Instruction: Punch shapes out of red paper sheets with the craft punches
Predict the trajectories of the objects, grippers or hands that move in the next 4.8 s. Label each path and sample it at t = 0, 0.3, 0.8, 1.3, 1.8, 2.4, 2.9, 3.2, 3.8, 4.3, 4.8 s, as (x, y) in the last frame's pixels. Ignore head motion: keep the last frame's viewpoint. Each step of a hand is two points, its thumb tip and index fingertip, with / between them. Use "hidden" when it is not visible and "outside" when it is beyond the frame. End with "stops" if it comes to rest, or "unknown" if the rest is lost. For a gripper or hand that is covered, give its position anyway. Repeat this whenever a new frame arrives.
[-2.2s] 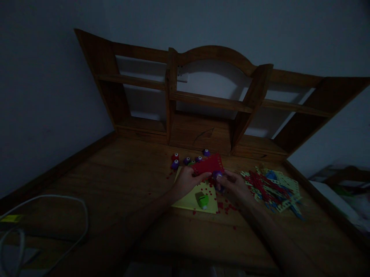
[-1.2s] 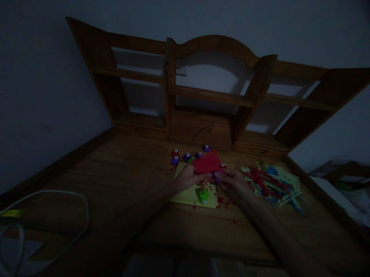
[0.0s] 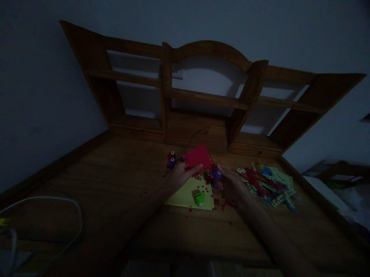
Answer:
left hand: (202, 166)/(201, 167) (202, 167)/(201, 165) (203, 167)/(200, 166) (204, 169)/(200, 168) (205, 171)/(204, 164) (205, 172)/(205, 166) (206, 172)/(205, 164) (207, 173)/(206, 164) (208, 173)/(207, 165) (203, 167)/(203, 164) (200, 163)/(199, 160)
right hand: (220, 169)/(216, 175) (212, 178)/(210, 174) (211, 179)/(209, 173) (212, 176)/(211, 173) (215, 173)/(211, 171) (214, 175)/(212, 171) (214, 175)/(213, 173) (215, 174)/(213, 172) (215, 175)/(214, 173) (211, 176)/(211, 173) (217, 171)/(212, 176)

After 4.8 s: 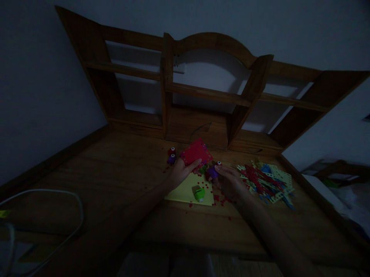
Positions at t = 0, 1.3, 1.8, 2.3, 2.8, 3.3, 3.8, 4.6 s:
red paper sheet: (196, 154) (200, 168) (196, 158) (202, 157) (201, 165) (199, 167) (198, 169) (204, 171)
purple craft punch: (212, 173) (217, 179) (217, 179) hidden hidden hidden hidden hidden
purple craft punch: hidden hidden (230, 162) (208, 169) (206, 174) (207, 176) (220, 175) (223, 174)
left hand: (200, 160)/(199, 156) (202, 162)/(200, 163) (187, 151)/(188, 158) (196, 155)/(198, 156) (200, 159)/(202, 163) (204, 162)/(201, 165) (203, 164)/(195, 166) (205, 166)/(202, 164)
right hand: (216, 168)/(212, 173) (229, 164)/(226, 164) (231, 160)/(230, 158) (212, 169)/(207, 166) (210, 175)/(203, 171) (213, 175)/(205, 172) (209, 170)/(207, 170) (210, 169)/(213, 175)

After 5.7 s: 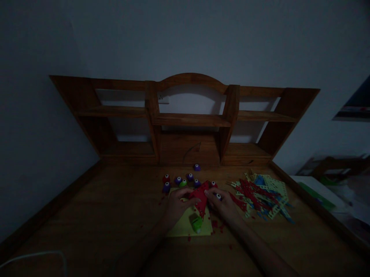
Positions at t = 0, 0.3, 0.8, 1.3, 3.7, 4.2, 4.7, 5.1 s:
red paper sheet: (199, 198) (201, 200) (196, 214) (194, 212) (191, 179) (196, 184) stops
purple craft punch: (218, 198) (218, 199) (212, 204) (212, 203) (208, 188) (205, 193) stops
left hand: (199, 198)/(196, 195) (200, 197)/(196, 202) (202, 198)/(202, 196) (199, 194)/(197, 197) (193, 185)/(193, 191) (197, 190)/(195, 196) stops
right hand: (207, 192)/(208, 201) (206, 195)/(208, 203) (201, 203)/(201, 208) (199, 208)/(200, 211) (208, 192)/(206, 183) (204, 202)/(205, 191) (204, 200)/(206, 193) (205, 197)/(207, 195)

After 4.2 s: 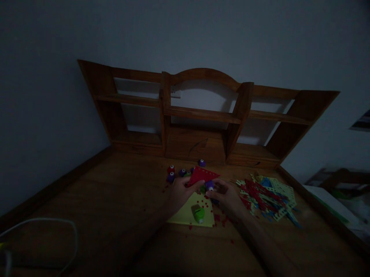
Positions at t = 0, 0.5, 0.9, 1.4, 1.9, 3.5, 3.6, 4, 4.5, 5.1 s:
red paper sheet: (201, 176) (202, 177) (203, 178) (203, 179) (205, 180) (208, 179) (209, 180) (210, 181) (211, 178) (212, 178)
left hand: (202, 181)/(198, 188) (202, 182)/(198, 189) (203, 184)/(200, 189) (205, 189)/(202, 193) (207, 189)/(208, 194) (203, 184)/(199, 193) (203, 184)/(200, 194) (206, 188)/(202, 197) (204, 186)/(203, 192) (203, 185)/(203, 192)
right hand: (207, 194)/(209, 185) (208, 192)/(209, 187) (210, 189)/(211, 188) (211, 188)/(211, 188) (214, 188)/(218, 192) (207, 191)/(214, 195) unknown

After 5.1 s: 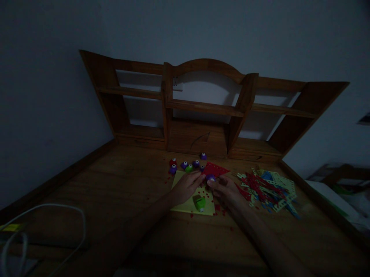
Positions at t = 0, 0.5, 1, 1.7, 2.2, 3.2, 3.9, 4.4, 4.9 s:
red paper sheet: (214, 170) (214, 171) (217, 168) (217, 170) (216, 170) (201, 157) (200, 156) (203, 156) (213, 169)
purple craft punch: (210, 179) (209, 181) (212, 178) (214, 181) (213, 180) (221, 171) (208, 181) (204, 189) (205, 190)
left hand: (204, 176)/(204, 184) (205, 176)/(203, 185) (205, 177)/(203, 182) (207, 181)/(208, 185) (206, 180)/(205, 185) (196, 166)/(195, 175) (194, 165)/(195, 173) (196, 167)/(199, 174) (201, 173)/(201, 183)
right hand: (209, 183)/(215, 184) (206, 184)/(213, 187) (211, 180)/(215, 182) (212, 182)/(219, 186) (211, 181)/(218, 185) (227, 166)/(218, 171) (206, 184)/(205, 176) (206, 186)/(205, 176) (217, 174)/(216, 170)

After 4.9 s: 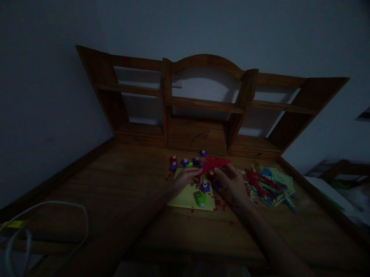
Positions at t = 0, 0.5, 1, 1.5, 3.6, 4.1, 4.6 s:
red paper sheet: (213, 166) (213, 169) (205, 170) (206, 168) (276, 176) stops
purple craft punch: (217, 185) (217, 185) (217, 185) (217, 185) (217, 185) (217, 185) (219, 175)
left hand: (201, 170)/(201, 180) (200, 166)/(206, 167) (200, 167)/(203, 166) (199, 166)/(196, 172) (194, 160)/(200, 167) (205, 171)/(205, 170) (202, 178)/(205, 171)
right hand: (217, 170)/(216, 166) (218, 172)/(216, 166) (212, 177)/(213, 177) (216, 170)/(215, 174) unknown

